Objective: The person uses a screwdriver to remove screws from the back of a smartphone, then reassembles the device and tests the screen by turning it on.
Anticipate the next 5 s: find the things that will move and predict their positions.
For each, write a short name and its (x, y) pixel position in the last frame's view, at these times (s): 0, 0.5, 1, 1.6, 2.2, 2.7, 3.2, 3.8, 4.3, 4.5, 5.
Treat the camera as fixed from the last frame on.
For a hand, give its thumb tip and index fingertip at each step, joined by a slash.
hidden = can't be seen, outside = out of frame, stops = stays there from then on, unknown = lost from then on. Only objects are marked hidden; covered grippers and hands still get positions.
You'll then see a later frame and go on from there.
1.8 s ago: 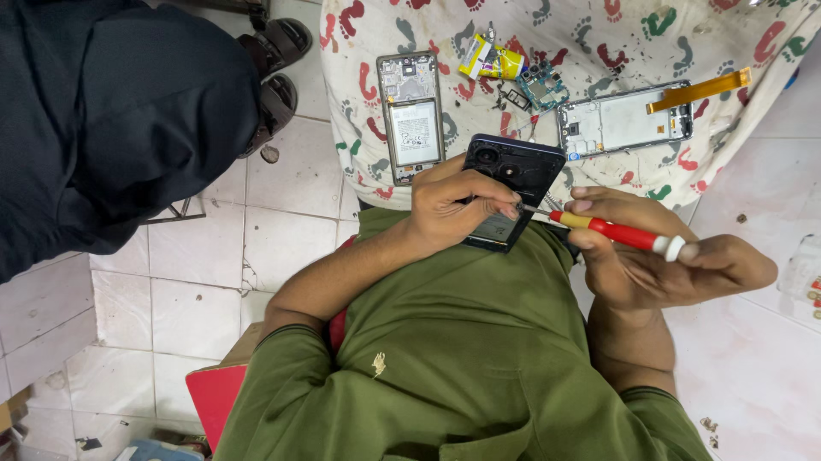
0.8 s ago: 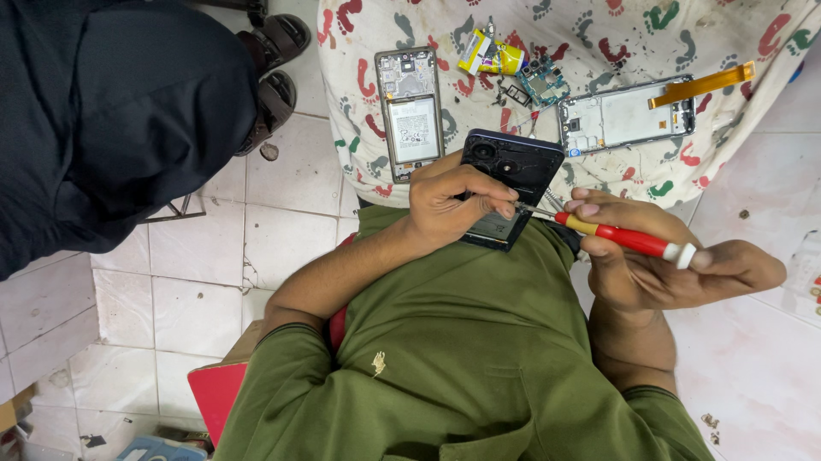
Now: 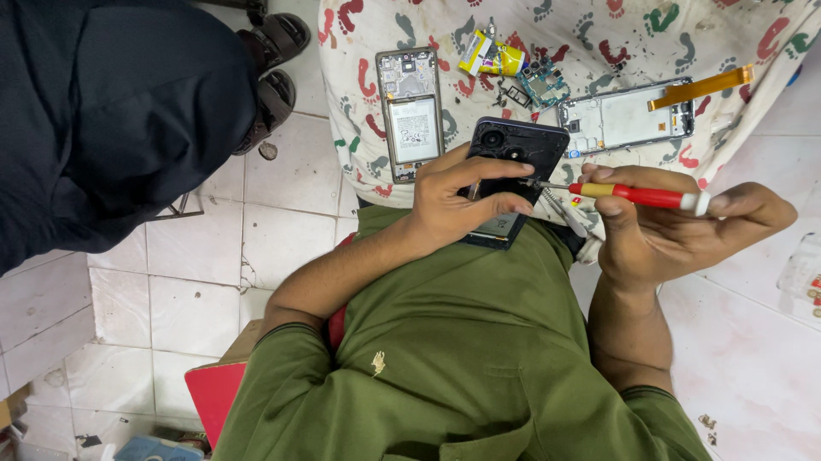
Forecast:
dark smartphone with open back: (509, 181) (516, 176) (516, 176) (512, 178) (502, 188) (503, 197) (513, 192) (515, 201) (520, 192) stops
red and yellow screwdriver: (629, 193) (623, 175) (616, 169) (581, 182) (555, 167) (568, 177) (574, 184) (595, 194) (609, 170) (621, 162) (647, 179)
left hand: (523, 208)/(521, 167) (528, 195)/(495, 96) (523, 190)/(496, 97) (517, 178)/(496, 93) (505, 167)/(499, 100) (505, 170)/(496, 103) (516, 167)/(515, 96) (522, 178)/(517, 108) (523, 170)/(520, 98) (524, 168)/(521, 97) (534, 157)/(529, 113)
right hand: (599, 199)/(701, 194) (600, 174)/(688, 192) (595, 164)/(681, 197) (549, 169)/(616, 182) (533, 179)/(595, 186) (520, 164)/(607, 193) (537, 174)/(608, 198) (565, 180)/(643, 217) (586, 170)/(654, 194) (600, 168)/(666, 162) (629, 176)/(708, 197)

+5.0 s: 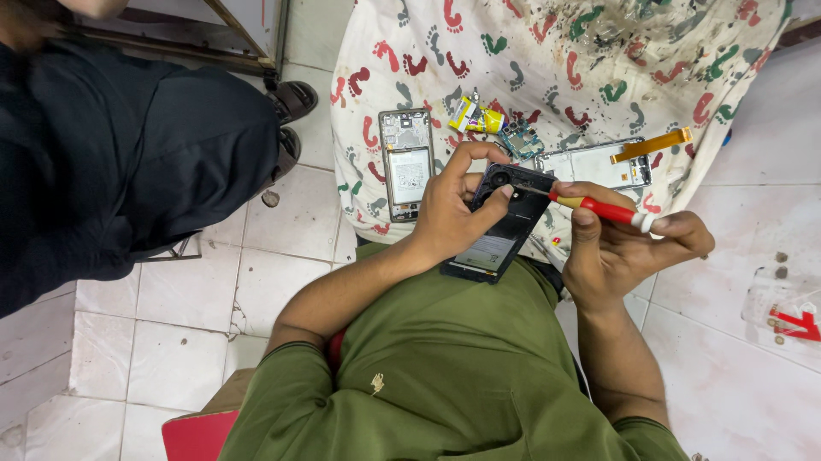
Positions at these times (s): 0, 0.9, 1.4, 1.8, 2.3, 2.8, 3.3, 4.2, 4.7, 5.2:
red and yellow screwdriver: (593, 206) (545, 217) (555, 208) (549, 201) (548, 202) (572, 182) (584, 195) (591, 220) (573, 227) (590, 208)
left hand: (506, 193)/(499, 159) (506, 192)/(496, 155) (508, 198)/(497, 155) (504, 200)/(493, 155) (506, 194)/(493, 151) (509, 192)/(498, 146) (507, 202)/(510, 181) (502, 197)/(507, 196) (499, 194)/(503, 192) (507, 214)/(516, 176)
right hand: (579, 204)/(638, 218) (518, 217)/(585, 240) (523, 207)/(597, 234) (537, 204)/(583, 220) (519, 199)/(589, 216) (552, 185)/(619, 197) (572, 193)/(639, 191) (573, 219)/(652, 221) (555, 222)/(609, 243) (577, 208)/(645, 219)

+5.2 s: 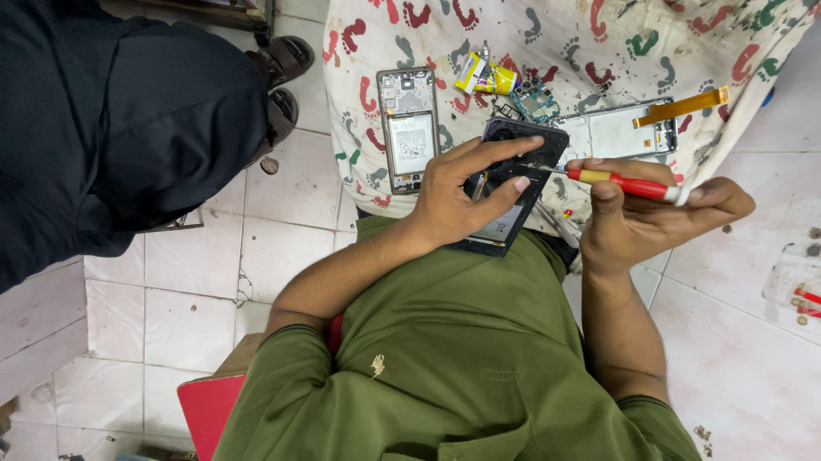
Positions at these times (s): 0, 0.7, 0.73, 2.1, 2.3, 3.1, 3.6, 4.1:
red and yellow screwdriver: (613, 181) (636, 181) (637, 181) (615, 168) (614, 166) (617, 165) (609, 165) (600, 157)
left hand: (517, 186)/(530, 143) (519, 184)/(513, 107) (520, 184)/(514, 108) (510, 172)/(504, 107) stops
right hand: (598, 182)/(677, 195) (611, 175)/(693, 216) (611, 176)/(692, 216) (602, 160)/(661, 193) (600, 161)/(661, 194) (605, 158)/(664, 190) (597, 159)/(653, 195) (573, 153)/(651, 181)

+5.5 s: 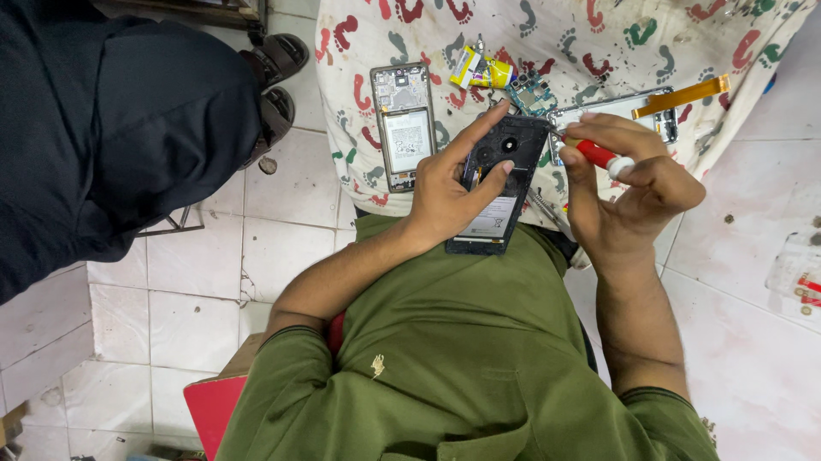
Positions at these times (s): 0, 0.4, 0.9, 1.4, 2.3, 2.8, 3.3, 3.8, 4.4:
red and yellow screwdriver: (591, 151) (592, 149) (598, 144) (628, 151) (601, 183) (613, 192) (606, 187) (607, 194) (611, 209)
left hand: (506, 167)/(500, 103) (505, 167)/(499, 105) (504, 168)/(496, 108) (509, 166)/(508, 109) (513, 183)/(511, 170) (510, 184)/(506, 173) (509, 179)/(503, 169) (509, 184)/(503, 174) (514, 188)/(513, 174)
right hand: (559, 141)/(635, 170) (566, 153)/(640, 163) (568, 147)/(651, 156) (597, 152)/(684, 168) (583, 186)/(675, 187) (599, 190)/(683, 202) (599, 188)/(672, 192) (600, 192)/(674, 195) (587, 198)/(704, 208)

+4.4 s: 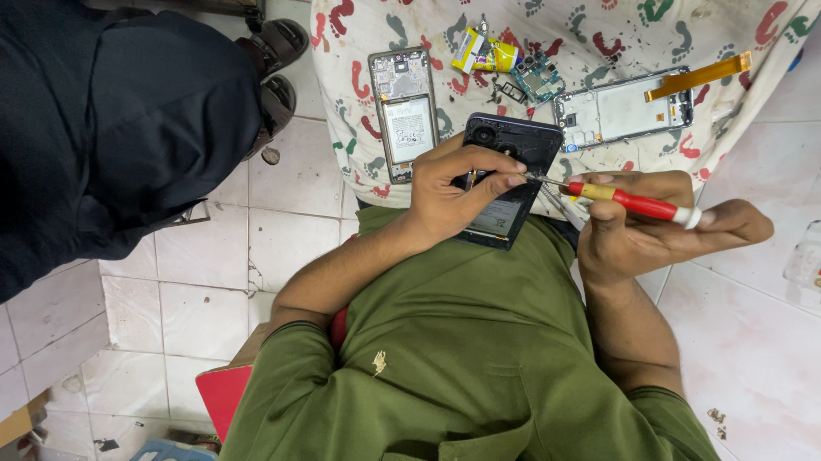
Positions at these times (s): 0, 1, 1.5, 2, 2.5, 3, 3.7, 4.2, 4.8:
dark smartphone with open back: (504, 178) (509, 177) (514, 180) (519, 170) (517, 174) (515, 174) (497, 176) stops
red and yellow screwdriver: (618, 199) (629, 192) (628, 193) (638, 187) (643, 182) (624, 174) (598, 149) (608, 152) (597, 139)
left hand: (516, 178)/(515, 163) (518, 178)/(520, 166) (518, 186)/(524, 174) (531, 210)/(535, 136) (527, 204)/(526, 121) (528, 203)/(527, 119) (504, 164)/(509, 110) stops
right hand: (594, 187)/(719, 196) (611, 182)/(716, 199) (602, 193)/(710, 189) (617, 187)/(723, 199) (624, 179)/(711, 211) (600, 168)/(674, 209) (574, 143)/(642, 166) (576, 146)/(647, 166) (570, 136)/(641, 165)

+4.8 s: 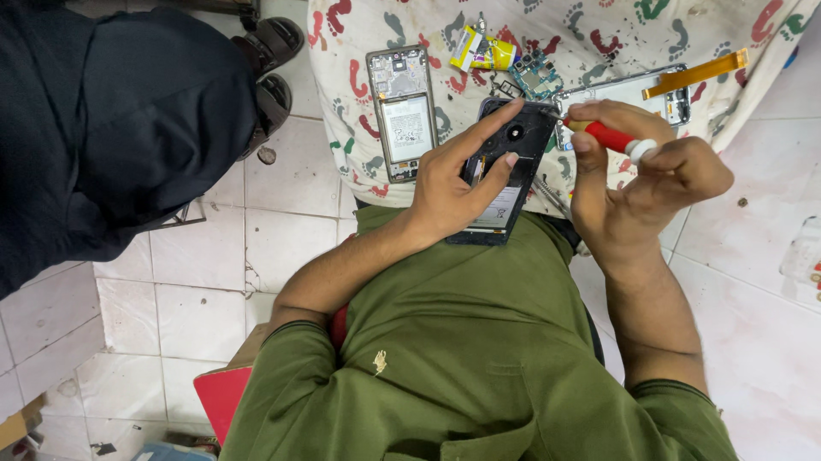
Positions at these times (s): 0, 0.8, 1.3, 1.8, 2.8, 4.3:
red and yellow screwdriver: (600, 133) (615, 145) (620, 155) (612, 166) (609, 165) (583, 151)
left hand: (508, 159)/(511, 102) (521, 166)/(524, 136) (518, 169)/(517, 156) (514, 166)/(515, 153) (524, 179)/(513, 102) (506, 164)/(500, 99)
right hand: (573, 131)/(645, 159) (618, 143)/(704, 134) (622, 151)/(706, 147) (606, 167)/(680, 171) (584, 165)/(657, 198) (559, 145)/(619, 164)

